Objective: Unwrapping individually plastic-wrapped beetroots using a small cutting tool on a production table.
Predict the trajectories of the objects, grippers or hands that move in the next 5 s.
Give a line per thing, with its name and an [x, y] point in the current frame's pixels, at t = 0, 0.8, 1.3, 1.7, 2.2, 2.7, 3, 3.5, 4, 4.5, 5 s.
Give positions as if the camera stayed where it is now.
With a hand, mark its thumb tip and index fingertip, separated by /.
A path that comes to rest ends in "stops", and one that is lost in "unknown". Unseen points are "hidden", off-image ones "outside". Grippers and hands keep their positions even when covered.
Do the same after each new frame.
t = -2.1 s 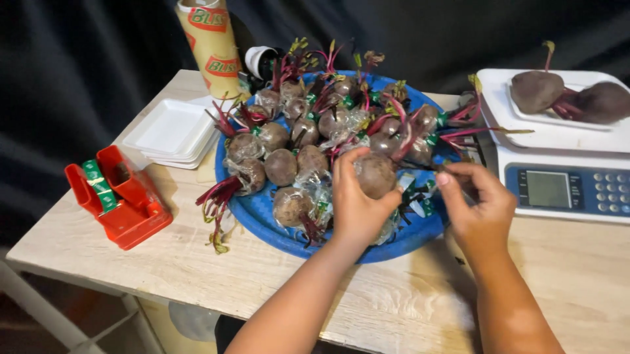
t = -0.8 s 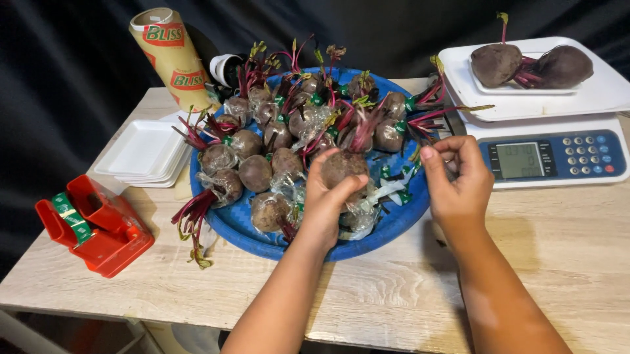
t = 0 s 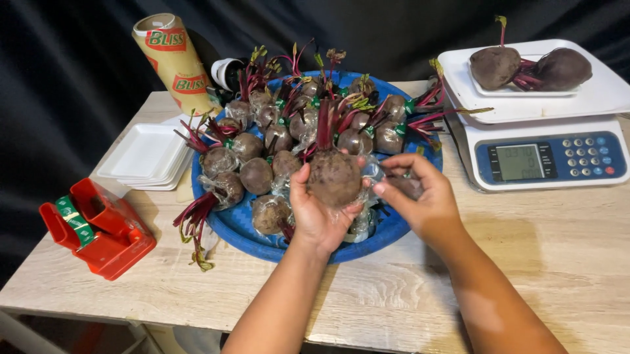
beetroot with thick red stems: [334, 178] [348, 179] [357, 161] [376, 165] [378, 160] [387, 158] [404, 143] [421, 141] [418, 140] [429, 140] [444, 141]
clear and green box cutter: [408, 185] [425, 175] [397, 176] [406, 167] [414, 183] [424, 202] [430, 191] [437, 188] [428, 186] [438, 184] [455, 182]
clear plastic wrap piece: [372, 171] [382, 175] [375, 173] [369, 171] [361, 169] [347, 164] [356, 166] [352, 161] [340, 159] [316, 188] [328, 211]
left hand: [306, 163]/[346, 150] [324, 160]/[348, 157] [321, 164]/[338, 140] [344, 175]/[370, 158] [342, 186]/[345, 140] [383, 204]/[353, 153] [354, 184]/[349, 156] [354, 193]/[340, 141] [352, 179]/[349, 150] [305, 172]/[293, 137] [229, 279]/[205, 279]
right hand: [373, 188]/[385, 163] [386, 178]/[401, 157] [363, 185]/[379, 154] [369, 170]/[386, 156] [380, 165]/[388, 164] [407, 149]/[397, 166] [438, 131]/[399, 150] [451, 134]/[403, 160] [448, 136]/[400, 148] [458, 136]/[412, 143] [474, 148]/[448, 142]

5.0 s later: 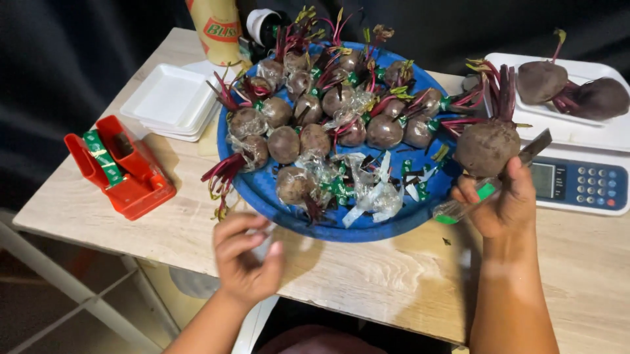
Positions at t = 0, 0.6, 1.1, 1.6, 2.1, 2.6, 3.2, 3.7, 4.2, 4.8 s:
beetroot with thick red stems: [486, 148] [385, 183] [294, 170] [258, 166] stops
plastic-wrapped beetroot with dark stems: [384, 132] [384, 132] [384, 132] [384, 132] [383, 127] [380, 131] [375, 133] [378, 153] [323, 134] [321, 142]
clear and green box cutter: [486, 189] [413, 192] [307, 162] [333, 137] [384, 132] [424, 128] [417, 154] [415, 185] [441, 189] [534, 159]
green tape strip: hidden hidden hidden hidden hidden hidden [395, 99] [394, 121] [329, 99] [325, 116]
left hand: [274, 243]/[257, 240] [208, 267]/[199, 262] [208, 267]/[205, 264] [190, 275]/[178, 267] [283, 155]/[231, 121] [288, 131]/[261, 109] [341, 129]/[351, 139] [377, 161]/[382, 141] [316, 150]/[332, 124] [316, 165]/[314, 123]
right hand: [516, 162]/[488, 150] [379, 203]/[392, 164] [274, 184]/[296, 151] [306, 146]/[327, 122] [387, 131]/[388, 108] [390, 139]/[370, 116] [386, 153]/[372, 142] [390, 181]/[385, 161] [431, 162]/[453, 152] [512, 153]/[515, 149]

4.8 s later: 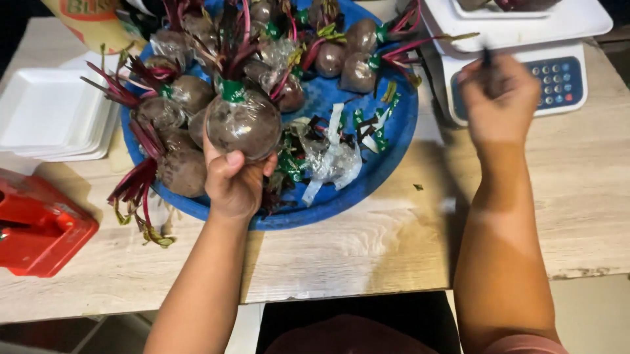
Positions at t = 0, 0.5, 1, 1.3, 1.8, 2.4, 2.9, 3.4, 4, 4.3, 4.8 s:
plastic-wrapped beetroot with dark stems: [243, 125] [227, 115] [240, 118] [243, 118] [261, 132] [251, 131] [256, 134] [249, 122] [303, 173] [248, 133] [234, 116]
clear and green box cutter: [489, 77] [420, 169] [408, 59] [356, 57] [318, 117] [314, 103] [333, 76] [335, 67] [377, 65] [450, 25] [454, 22]
green tape strip: [232, 90] [205, 75] [230, 84] [236, 87] [266, 104] [258, 95] [271, 98] [270, 84] [349, 124] [341, 71] [423, 46]
left hand: [240, 157]/[225, 103] [225, 139]/[221, 107] [262, 145]/[216, 87] [273, 135]/[215, 102] [290, 141]/[232, 101] [287, 138]/[216, 99] [294, 144]/[222, 101] [263, 131]/[246, 108] [314, 194]/[304, 157] [260, 148]/[238, 109] [228, 130]/[227, 92]
right hand: [464, 76]/[467, 70] [413, 181]/[426, 184] [409, 82]/[403, 47] [338, 79]/[334, 69] [291, 125]/[271, 107] [293, 102]/[280, 103] [286, 92]/[299, 82] [294, 86]/[317, 66] [345, 86]/[347, 76] [389, 47]/[401, 40] [426, 52]/[421, 18]

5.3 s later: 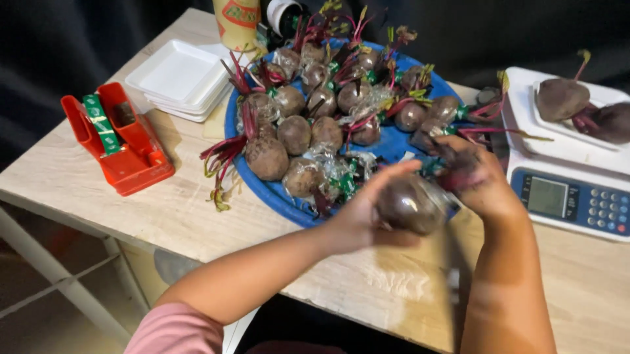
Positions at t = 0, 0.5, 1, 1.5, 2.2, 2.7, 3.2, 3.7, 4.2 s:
plastic-wrapped beetroot with dark stems: [411, 205] [418, 190] [414, 192] [414, 186] [405, 204] [401, 183] [399, 177] [405, 181] [411, 212]
clear and green box cutter: [451, 157] [465, 183] [471, 191] [441, 220] [476, 199] [474, 191] [469, 199] [479, 187] [487, 180]
left hand: [415, 244]/[418, 165] [446, 217]/[418, 159] [443, 225]/[403, 170] [433, 214]/[405, 163] [392, 171]/[427, 206] [378, 160]/[417, 177] [387, 176]/[386, 174] [388, 165]/[402, 182] [399, 177]/[414, 208]
right hand: [436, 185]/[434, 141] [453, 189]/[454, 174] [433, 183]/[445, 183] [428, 196]/[426, 181] [458, 210]/[441, 169] [453, 186]/[452, 182] [426, 185]/[447, 177] [462, 178]/[461, 181] [474, 169]/[472, 176]

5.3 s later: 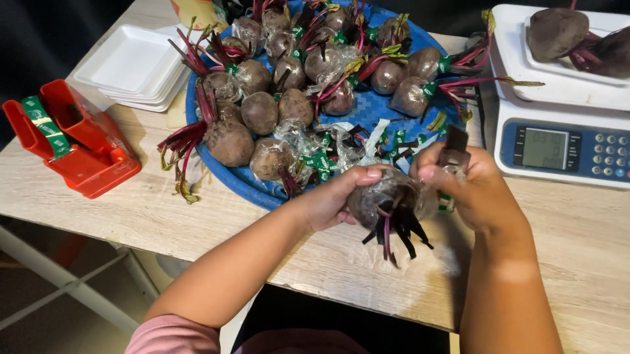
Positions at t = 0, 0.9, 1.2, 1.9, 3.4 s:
plastic-wrapped beetroot with dark stems: [382, 199] [386, 206] [381, 199] [377, 168] [354, 134]
clear and green box cutter: [452, 165] [451, 170] [435, 155] [470, 152] [396, 163]
left hand: [379, 174]/[397, 187] [387, 183]/[395, 191] [374, 174]/[400, 174] [359, 140]/[393, 155] [334, 133]/[338, 124]
right hand: [422, 173]/[425, 177] [426, 188]/[426, 182] [408, 164]/[415, 162] [441, 151]/[444, 141] [400, 167]/[391, 152]

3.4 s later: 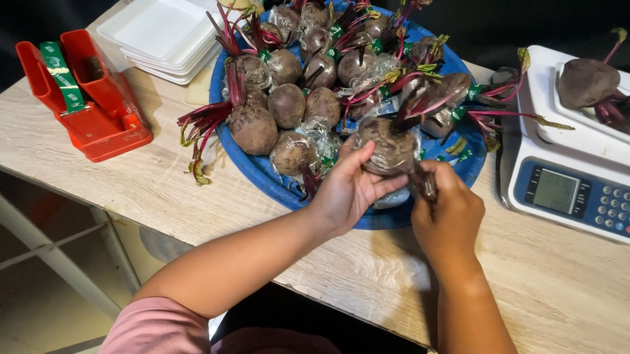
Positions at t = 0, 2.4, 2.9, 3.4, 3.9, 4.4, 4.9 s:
plastic-wrapped beetroot with dark stems: [387, 147] [401, 165] [402, 163] [400, 160] [399, 161] [394, 166] [398, 170]
clear and green box cutter: [423, 182] hidden hidden hidden [485, 178] [455, 173] [467, 168]
left hand: [371, 141]/[368, 133] [401, 169]/[415, 170] [399, 163]/[417, 162] [393, 158]/[409, 164] [397, 159]/[407, 164] [398, 161]/[396, 166] [390, 151]/[407, 165]

